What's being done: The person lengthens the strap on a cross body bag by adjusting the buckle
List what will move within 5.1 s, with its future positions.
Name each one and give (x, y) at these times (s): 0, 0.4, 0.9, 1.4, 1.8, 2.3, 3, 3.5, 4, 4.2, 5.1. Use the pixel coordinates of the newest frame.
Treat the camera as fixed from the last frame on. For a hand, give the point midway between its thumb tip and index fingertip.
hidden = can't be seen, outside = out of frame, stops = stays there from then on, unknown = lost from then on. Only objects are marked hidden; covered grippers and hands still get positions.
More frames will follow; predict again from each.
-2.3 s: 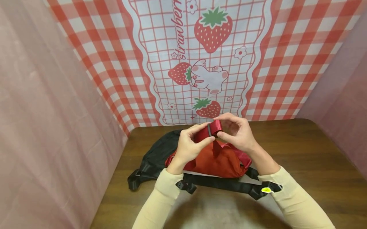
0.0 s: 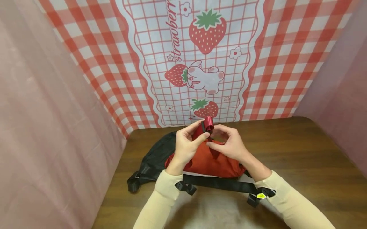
left hand: (210, 125) (207, 124) (209, 126) (213, 131) (214, 131) (215, 132) (213, 129) stops
right hand: (211, 137) (213, 139) (211, 135) (214, 132) (217, 129) (216, 126) (213, 130) (211, 138) (209, 138) (208, 137) (211, 136)

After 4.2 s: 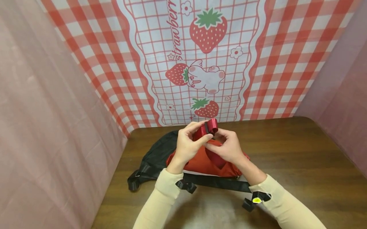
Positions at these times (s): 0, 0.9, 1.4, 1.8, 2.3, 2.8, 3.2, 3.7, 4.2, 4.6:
right hand: (208, 137) (211, 136) (214, 133) (216, 133) (213, 129) (215, 123) (212, 125) (205, 139) (208, 137) (209, 136)

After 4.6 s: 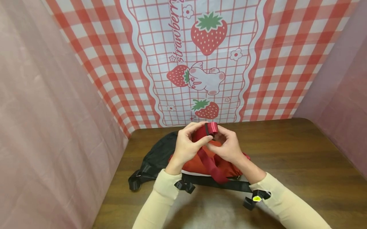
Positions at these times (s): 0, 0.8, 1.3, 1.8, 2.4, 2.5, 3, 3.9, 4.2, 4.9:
left hand: (212, 129) (211, 132) (210, 130) (208, 129) (206, 125) (205, 123) (206, 124) (209, 125) stops
right hand: (209, 136) (214, 133) (217, 125) (212, 121) (203, 135) (203, 137) (206, 137) (206, 137) (205, 140) (212, 128)

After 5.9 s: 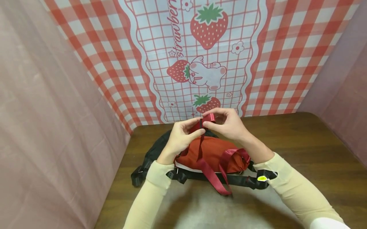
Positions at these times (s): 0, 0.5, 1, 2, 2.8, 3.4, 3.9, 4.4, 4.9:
right hand: (207, 118) (206, 124) (203, 133) (207, 132) (214, 124) (211, 121) (204, 132) (207, 134) (207, 123)

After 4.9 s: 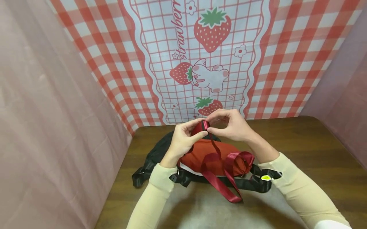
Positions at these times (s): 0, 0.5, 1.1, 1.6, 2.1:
right hand: (210, 125) (211, 121) (210, 122) (206, 137) (208, 139)

